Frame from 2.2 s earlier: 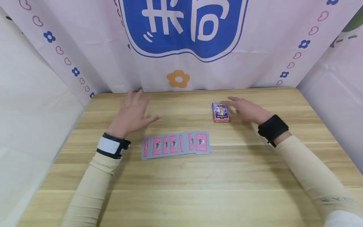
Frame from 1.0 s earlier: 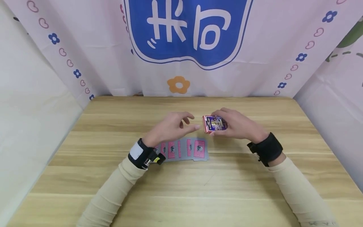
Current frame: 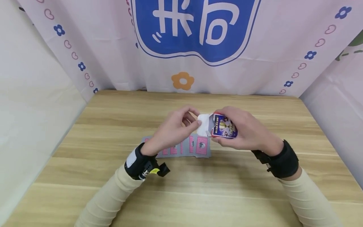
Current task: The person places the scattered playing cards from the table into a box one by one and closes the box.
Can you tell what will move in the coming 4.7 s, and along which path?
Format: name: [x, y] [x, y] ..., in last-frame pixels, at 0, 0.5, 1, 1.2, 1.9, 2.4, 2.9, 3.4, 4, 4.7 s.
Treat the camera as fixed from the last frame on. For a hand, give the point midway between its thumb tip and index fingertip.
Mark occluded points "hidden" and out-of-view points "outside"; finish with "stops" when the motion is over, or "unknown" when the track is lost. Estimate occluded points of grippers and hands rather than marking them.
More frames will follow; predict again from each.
left hand: [196, 122] [197, 127] [200, 123] [201, 122] [203, 124] [202, 126] [204, 127] [199, 142] [196, 146] [192, 139]

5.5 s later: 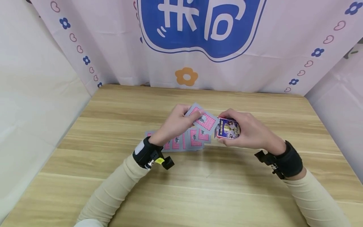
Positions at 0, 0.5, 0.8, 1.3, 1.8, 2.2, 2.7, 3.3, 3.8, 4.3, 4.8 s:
pink-backed playing card: [202, 118] [202, 117] [202, 116] [209, 121] [216, 119] [218, 124] [215, 129] [218, 128] hidden hidden hidden
left hand: [198, 115] [198, 115] [198, 114] [201, 121] [198, 115] [200, 120] [205, 128] [208, 129] [204, 130] [201, 130] [201, 127]

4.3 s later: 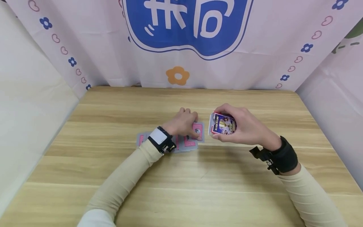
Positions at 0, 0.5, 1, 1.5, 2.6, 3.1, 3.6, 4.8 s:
pink-backed playing card: [197, 131] [196, 127] [192, 114] [198, 116] [214, 118] [214, 124] [211, 126] hidden
left hand: [194, 130] [194, 127] [190, 110] [195, 107] [196, 114] [197, 122] [199, 127] [193, 129]

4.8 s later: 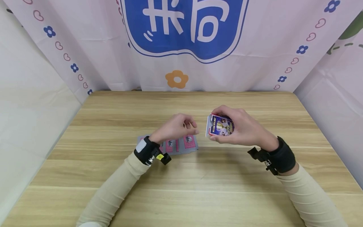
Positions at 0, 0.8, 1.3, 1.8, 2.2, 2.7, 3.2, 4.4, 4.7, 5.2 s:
pink-backed playing card: [189, 140] [189, 138] [189, 134] [186, 119] [189, 119] [193, 121] [202, 123] [212, 122] stops
left hand: [192, 131] [186, 135] [184, 134] [185, 120] [190, 116] [193, 115] [199, 116] [200, 123] [203, 124] [203, 124]

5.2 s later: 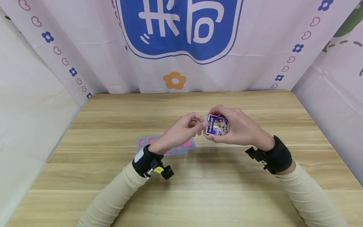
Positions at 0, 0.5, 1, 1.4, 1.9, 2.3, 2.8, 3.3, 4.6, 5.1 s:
pink-backed playing card: [187, 142] [187, 142] [187, 142] [187, 139] [188, 138] [190, 120] [194, 115] [198, 118] [210, 122] [211, 121]
left hand: [200, 124] [193, 119] [182, 134] [180, 138] [178, 138] [185, 122] [189, 110] [191, 112] [193, 118] [197, 123]

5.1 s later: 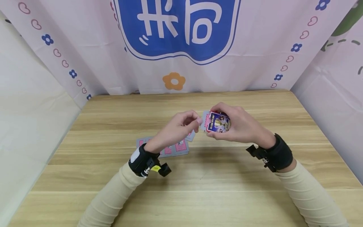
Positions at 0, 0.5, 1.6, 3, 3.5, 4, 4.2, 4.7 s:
pink-backed playing card: [190, 136] [190, 136] [185, 129] [192, 120] [195, 121] [202, 122] [206, 120] [207, 123]
left hand: [196, 123] [198, 127] [177, 134] [189, 117] [192, 117] [192, 115] [187, 114] [195, 121]

